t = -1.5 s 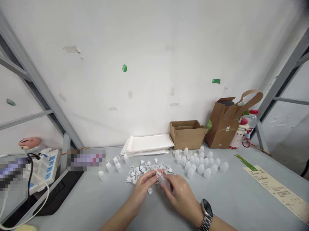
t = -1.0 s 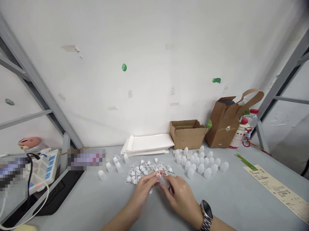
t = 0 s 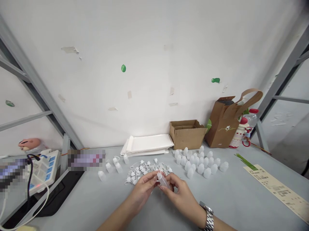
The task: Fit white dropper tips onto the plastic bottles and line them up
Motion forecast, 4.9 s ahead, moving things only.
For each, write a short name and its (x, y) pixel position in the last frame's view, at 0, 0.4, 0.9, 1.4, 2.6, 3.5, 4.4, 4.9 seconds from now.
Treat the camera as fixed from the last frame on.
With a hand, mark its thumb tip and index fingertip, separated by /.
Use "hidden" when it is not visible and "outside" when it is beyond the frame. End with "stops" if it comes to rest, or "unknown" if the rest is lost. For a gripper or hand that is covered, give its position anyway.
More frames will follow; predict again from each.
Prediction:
left hand: (158, 176)/(163, 173) (158, 177)/(162, 175) (158, 177)/(163, 172) (158, 174)/(163, 174) (155, 177)/(163, 173) (157, 178)/(163, 174) (157, 179)/(162, 180) (158, 180)/(163, 177)
right hand: (161, 185)/(164, 187) (160, 187)/(163, 189) (160, 183)/(159, 185) (159, 185)/(159, 188) (162, 182)/(160, 192) (162, 183)/(161, 193) stops

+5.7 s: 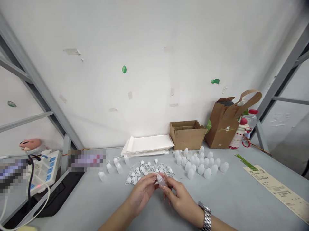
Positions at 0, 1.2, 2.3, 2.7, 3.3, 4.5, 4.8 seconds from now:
white dropper tip with tether: (159, 178) (159, 178) (156, 178) (148, 168) (156, 177) stops
left hand: (157, 178)/(164, 175) (161, 182)/(164, 174) (158, 175)/(160, 176) (149, 166)/(153, 167) (154, 171)/(160, 172) (159, 176)/(160, 173) (156, 173)/(160, 174)
right hand: (161, 186)/(163, 192) (162, 184)/(163, 195) (162, 186)/(164, 185) (162, 183)/(165, 185) (161, 186)/(164, 188) (161, 186)/(163, 186) (162, 185)/(163, 184)

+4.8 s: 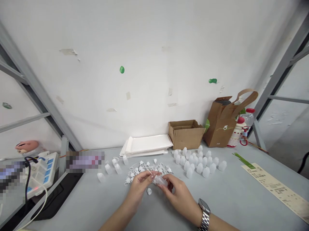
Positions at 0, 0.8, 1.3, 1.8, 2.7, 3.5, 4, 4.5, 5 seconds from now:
white dropper tip with tether: (155, 177) (156, 177) (159, 177) (158, 176) (158, 176) (158, 178) (156, 175) (156, 175) (147, 166)
left hand: (155, 173)/(159, 174) (154, 172)/(160, 173) (157, 178)/(161, 172) (156, 175)/(160, 173) (160, 178)/(162, 174) (161, 179)/(161, 177) (157, 174)/(158, 171) (158, 177)/(159, 172) (149, 167)/(149, 164)
right hand: (161, 185)/(161, 184) (161, 186)/(165, 190) (161, 183)/(167, 188) (161, 184)/(165, 188) (161, 187)/(165, 190) (160, 188)/(165, 190) (161, 186)/(161, 184) stops

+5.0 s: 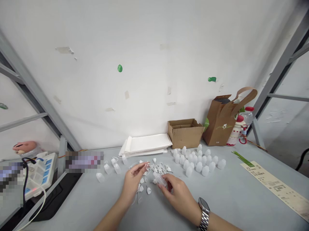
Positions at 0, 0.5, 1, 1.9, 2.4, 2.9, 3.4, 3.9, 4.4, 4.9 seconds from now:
white dropper tip with tether: (146, 166) (146, 168) (153, 172) (156, 174) stops
left hand: (148, 166)/(149, 163) (148, 170)/(150, 164) (153, 170)/(156, 168) (156, 173)/(160, 173) (155, 173)/(160, 172) (155, 174)/(161, 170) (155, 175)/(161, 170) (155, 176)/(161, 173) (155, 175)/(160, 173) (157, 175)/(162, 168)

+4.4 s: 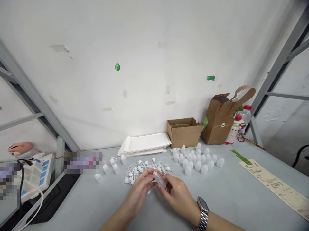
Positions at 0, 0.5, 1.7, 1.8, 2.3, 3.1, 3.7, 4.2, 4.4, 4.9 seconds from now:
left hand: (154, 175)/(159, 172) (156, 175)/(161, 168) (154, 180)/(161, 172) (154, 180)/(161, 171) (153, 180)/(161, 171) (154, 177)/(161, 169) (158, 182)/(163, 177) (157, 182)/(163, 172) (155, 180)/(163, 171) (158, 183)/(164, 178)

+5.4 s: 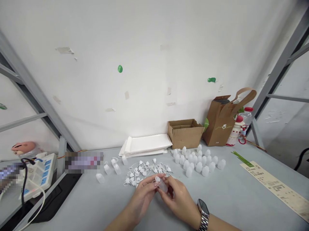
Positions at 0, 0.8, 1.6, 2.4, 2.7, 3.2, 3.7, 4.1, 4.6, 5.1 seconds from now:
left hand: (159, 183)/(165, 176) (160, 188)/(165, 179) (158, 182)/(164, 179) (157, 185)/(163, 177) (155, 183)/(162, 176) (155, 183)/(162, 174) (155, 185)/(162, 177) (159, 180)/(161, 178) (160, 183)/(162, 180) (162, 189)/(162, 173)

